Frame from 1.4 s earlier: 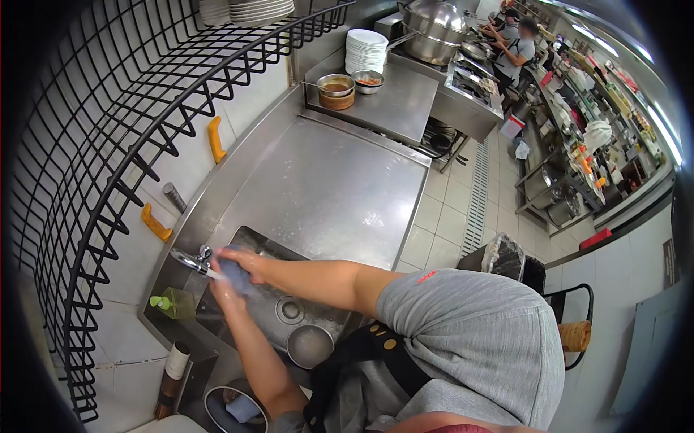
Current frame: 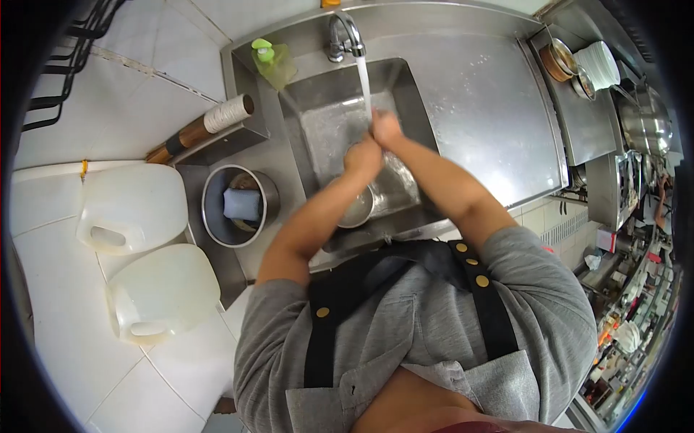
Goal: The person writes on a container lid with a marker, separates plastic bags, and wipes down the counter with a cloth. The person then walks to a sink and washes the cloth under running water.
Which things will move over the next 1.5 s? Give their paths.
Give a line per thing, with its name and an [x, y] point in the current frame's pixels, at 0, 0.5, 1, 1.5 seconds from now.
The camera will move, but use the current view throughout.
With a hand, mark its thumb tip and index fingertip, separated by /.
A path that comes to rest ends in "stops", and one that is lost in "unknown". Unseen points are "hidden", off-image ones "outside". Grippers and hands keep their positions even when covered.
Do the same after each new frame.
blue cleaning cloth: hidden [354, 199] [328, 220] [547, 241]
chrome faucet handle: [347, 47] [347, 46] [349, 50] [461, 81]
left hand: [384, 154]/[369, 141] [360, 210]/[349, 197] [343, 231]/[326, 224] [552, 244]/[541, 232]
right hand: [368, 109]/[371, 121] [344, 57]/[346, 37] [347, 33]/[344, 48] [562, 243]/[554, 233]

